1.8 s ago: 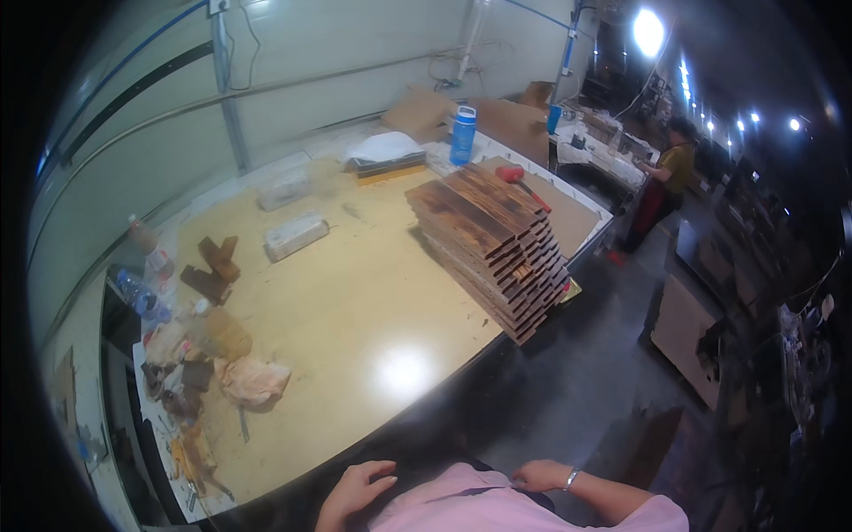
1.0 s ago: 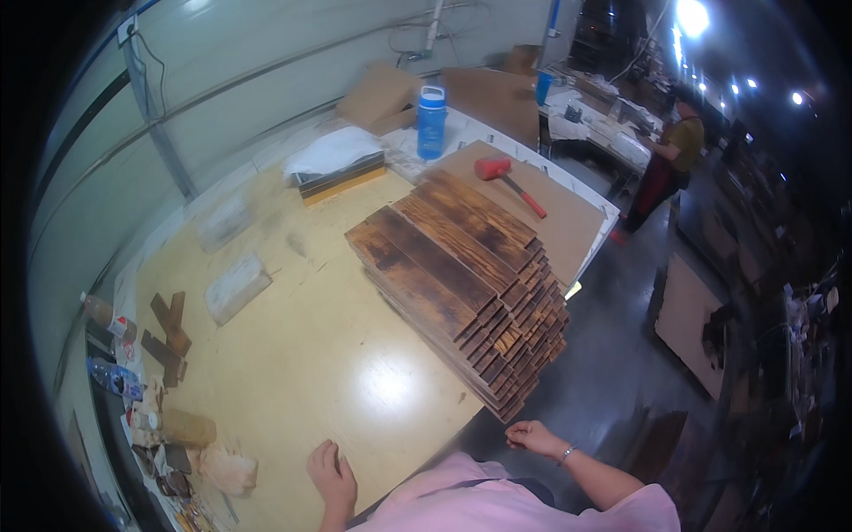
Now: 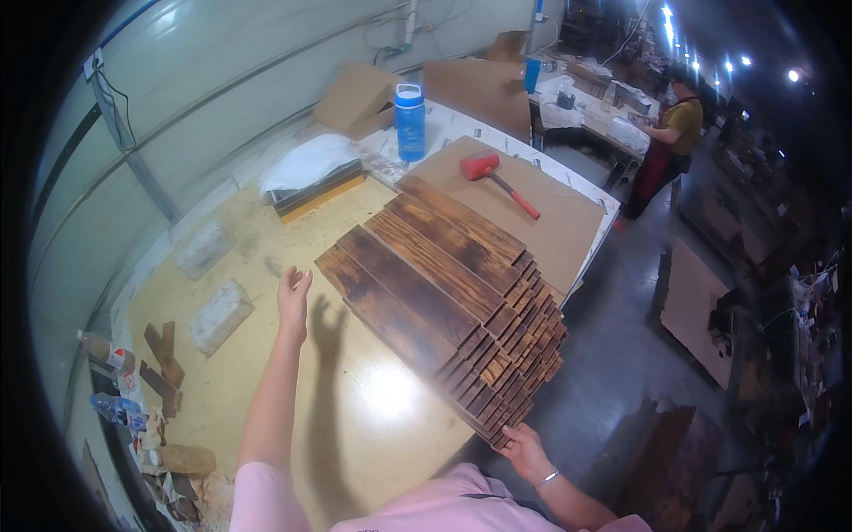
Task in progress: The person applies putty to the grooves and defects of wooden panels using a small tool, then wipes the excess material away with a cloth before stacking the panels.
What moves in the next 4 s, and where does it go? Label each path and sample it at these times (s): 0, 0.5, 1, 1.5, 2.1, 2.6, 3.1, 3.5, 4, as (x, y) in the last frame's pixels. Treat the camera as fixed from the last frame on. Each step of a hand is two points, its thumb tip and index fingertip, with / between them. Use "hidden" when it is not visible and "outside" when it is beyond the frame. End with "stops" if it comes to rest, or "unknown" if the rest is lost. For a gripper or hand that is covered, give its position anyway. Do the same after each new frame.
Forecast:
small stack of wooden panels: (397, 348) (397, 341) (399, 352) (396, 356) (396, 361) (380, 380) (385, 377) (391, 375) (403, 379)
left hand: (306, 272)/(296, 269) (340, 261)/(336, 255) (344, 276)/(344, 271) (340, 296)/(359, 301) (343, 317)/(369, 322) (329, 341)/(352, 342) (316, 339)/(343, 342) (301, 344)/(323, 345) (306, 332)/(298, 326)
right hand: (506, 429)/(504, 421) (495, 433)/(503, 419) (482, 445)/(491, 430) (482, 447)/(490, 433) (479, 453)/(486, 440) (474, 469)/(479, 454) (476, 464)/(480, 449) (484, 457)/(484, 446) (497, 427)/(486, 428)

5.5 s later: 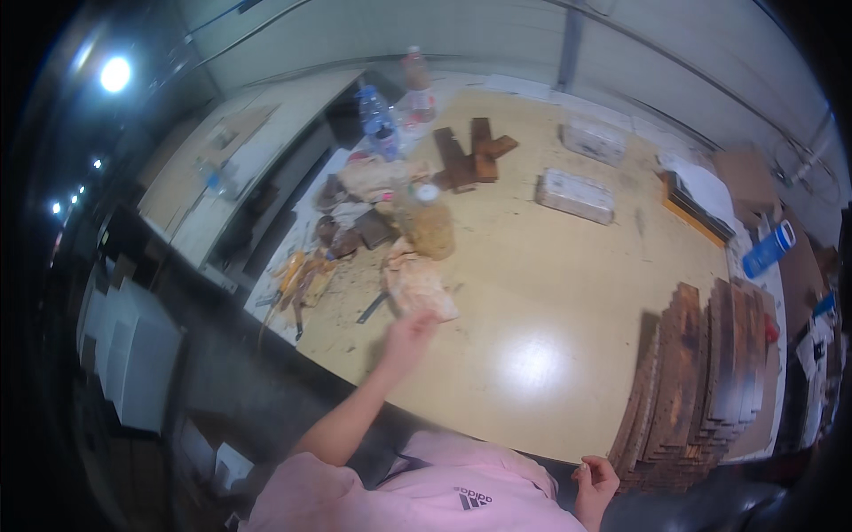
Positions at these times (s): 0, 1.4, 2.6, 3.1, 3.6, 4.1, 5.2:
yellow sanding sponge: hidden (646, 482) (645, 471) (643, 492) (619, 504) (591, 509) (579, 505)
left hand: (431, 324)/(432, 316) (694, 391)/(705, 378) (688, 400)/(680, 394) stops
right hand: (583, 465)/(583, 462) (639, 486)/(656, 480) (640, 475)/(653, 466) (641, 491)/(653, 489) (613, 505)/(626, 502) (586, 511)/(600, 507) (572, 512)/(588, 504)

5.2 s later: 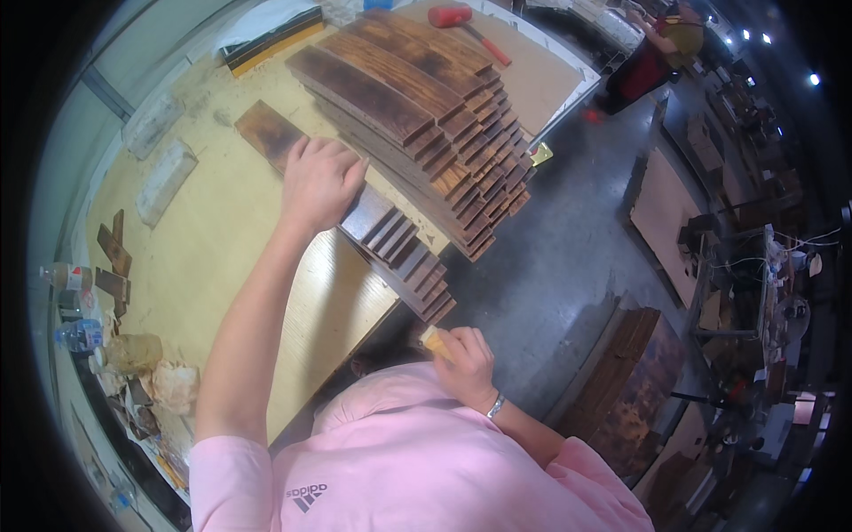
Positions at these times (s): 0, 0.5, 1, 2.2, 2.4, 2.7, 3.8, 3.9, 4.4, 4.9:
yellow sanding sponge: (438, 343) (443, 315) (318, 386) hidden hidden hidden hidden hidden (432, 245) (431, 231)
brown sanding block: hidden (415, 327) (239, 381) (189, 451) stops
small putty knife: hidden hidden hidden (204, 477) (208, 477) (209, 480) (198, 490) (187, 478) (351, 368) (431, 350)
left hand: (361, 161)/(352, 172) (342, 195)/(338, 169) (267, 393)/(248, 389) (217, 479)/(219, 486) (217, 480)/(220, 485) (217, 484)/(220, 487) (203, 496)/(203, 490) (189, 485)/(188, 477) (354, 391)/(370, 387) (436, 371)/(450, 370)
right hand: (444, 352)/(442, 334) (435, 337)/(439, 303) (315, 374)/(305, 352) (272, 407)/(270, 408) (270, 411)/(270, 412) (275, 408)/(273, 410) (304, 412)/(304, 409) (308, 386)/(305, 379) (421, 234)/(425, 196) (426, 265)/(420, 244)

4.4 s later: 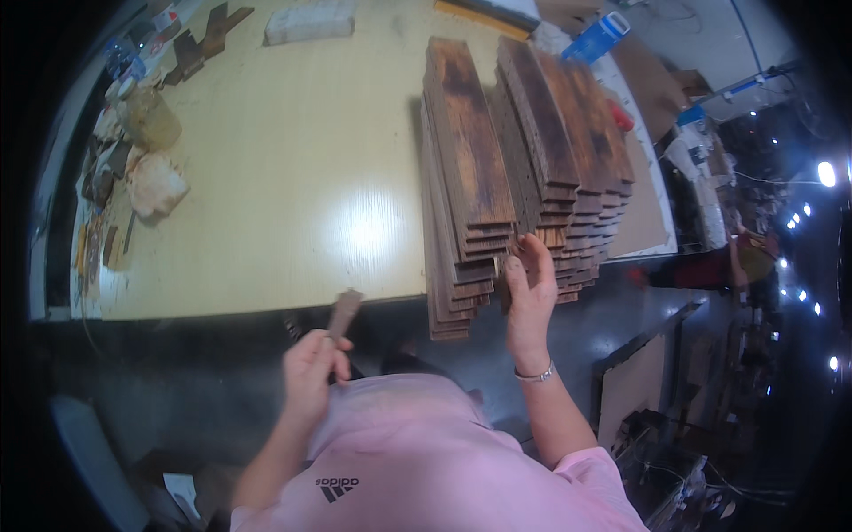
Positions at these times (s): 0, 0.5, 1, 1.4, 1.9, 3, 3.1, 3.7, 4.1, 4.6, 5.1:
yellow sanding sponge: (503, 275) (497, 263) stops
small putty knife: (342, 317) (414, 356) stops
left hand: (328, 338)/(345, 347) (403, 377)/(416, 385) (406, 372)/(418, 379) (408, 369)/(420, 376) (407, 368)/(418, 377) (405, 370)/(417, 382) (405, 370)/(417, 382) (403, 370)/(415, 382) (403, 370)/(416, 383) (401, 372)/(413, 379) (399, 374)/(399, 352)
right hand: (507, 260)/(527, 234) (474, 286)/(477, 265) (473, 283)/(482, 260) stops

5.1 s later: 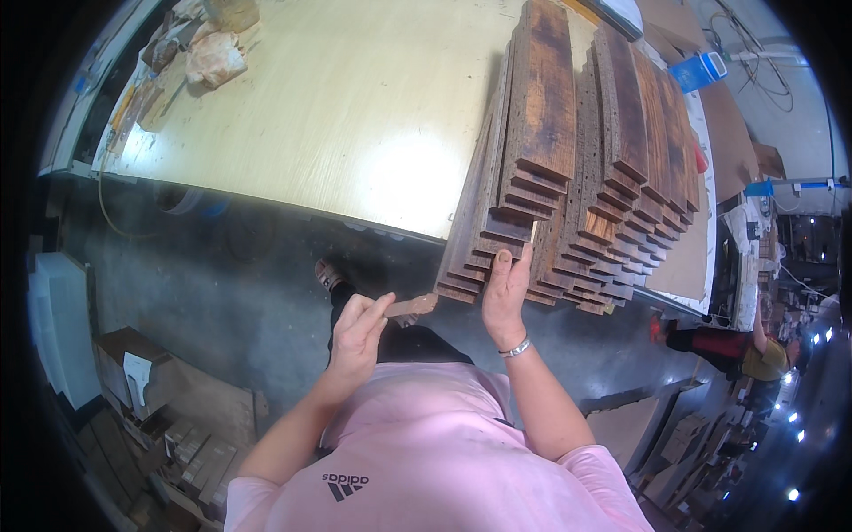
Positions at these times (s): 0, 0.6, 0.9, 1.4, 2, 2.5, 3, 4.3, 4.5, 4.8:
left hand: (382, 320)/(391, 296) (385, 307)/(394, 323) (390, 303)/(396, 320) (387, 304)/(391, 322) (383, 302)/(391, 321) (382, 306)/(391, 313) (384, 308)/(391, 302) (382, 310)/(391, 301) (383, 304)/(395, 310) (381, 300)/(393, 314)

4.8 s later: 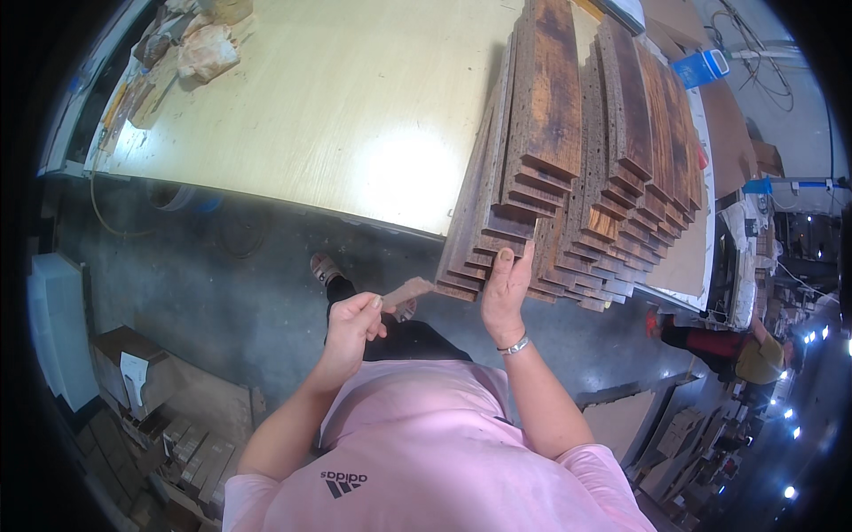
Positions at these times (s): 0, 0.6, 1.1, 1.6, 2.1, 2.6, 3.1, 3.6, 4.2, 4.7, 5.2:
left hand: (379, 298)/(391, 311) (379, 302)/(389, 297) (379, 308)/(388, 289) (379, 306)/(388, 289) (378, 306)/(389, 288) (378, 309)/(389, 292) (377, 305)/(390, 296) (380, 302)/(394, 305) (379, 300)/(391, 312) stops

